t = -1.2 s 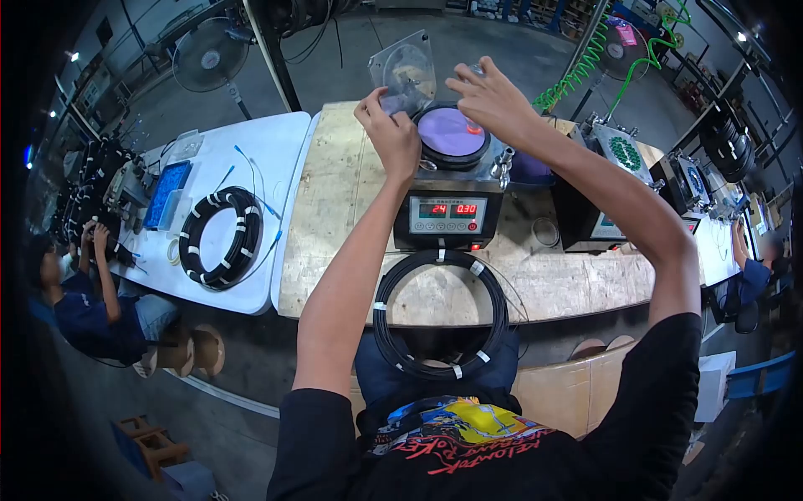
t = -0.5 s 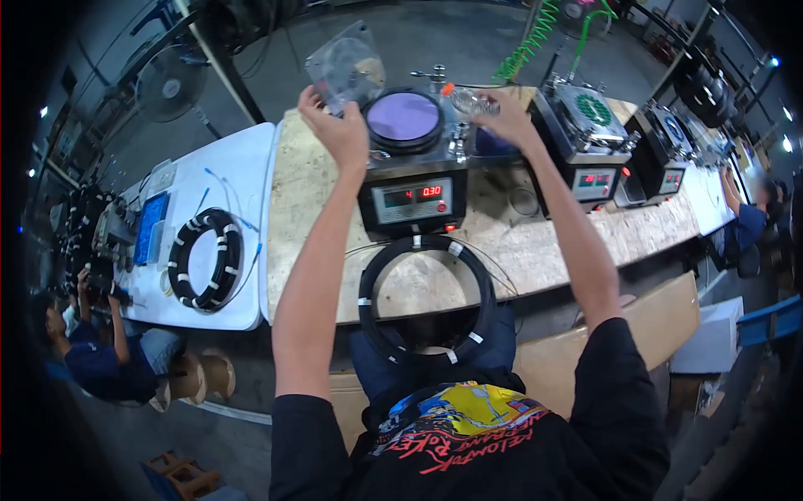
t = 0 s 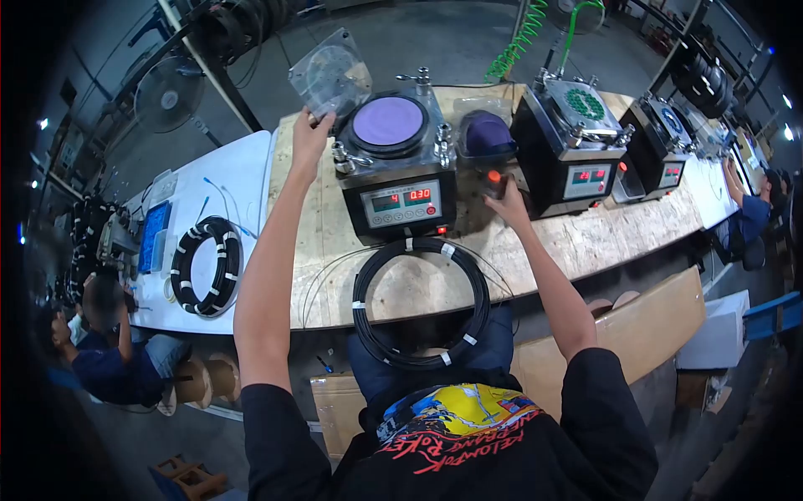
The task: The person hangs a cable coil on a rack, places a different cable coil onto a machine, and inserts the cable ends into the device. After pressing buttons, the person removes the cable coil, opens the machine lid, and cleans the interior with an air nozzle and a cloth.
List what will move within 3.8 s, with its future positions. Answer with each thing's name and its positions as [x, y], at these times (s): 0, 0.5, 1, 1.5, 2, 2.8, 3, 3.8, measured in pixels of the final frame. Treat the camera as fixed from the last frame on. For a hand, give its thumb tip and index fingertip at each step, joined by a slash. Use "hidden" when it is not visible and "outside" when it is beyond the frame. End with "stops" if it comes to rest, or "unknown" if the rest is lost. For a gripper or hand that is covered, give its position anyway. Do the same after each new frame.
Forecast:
square metal polishing fixture with green connectors: [331, 75] [349, 68] [382, 78] [387, 101] [389, 113] stops
small clear bottle with orange cap: [494, 185] [481, 198] stops
left hand: [334, 113]/[322, 102] [329, 108]/[325, 100] [354, 124]/[338, 60] [343, 110]/[335, 92] [348, 123]/[339, 111] [360, 160]/[332, 121] [361, 155]/[340, 109] [355, 87]/[360, 63]
right hand: [483, 198]/[499, 175] [448, 93]/[445, 89] [411, 73]/[415, 61] [426, 97]/[427, 79] [428, 108]/[425, 94] [425, 151]/[434, 108] [413, 143]/[424, 104] [411, 82]/[409, 63]

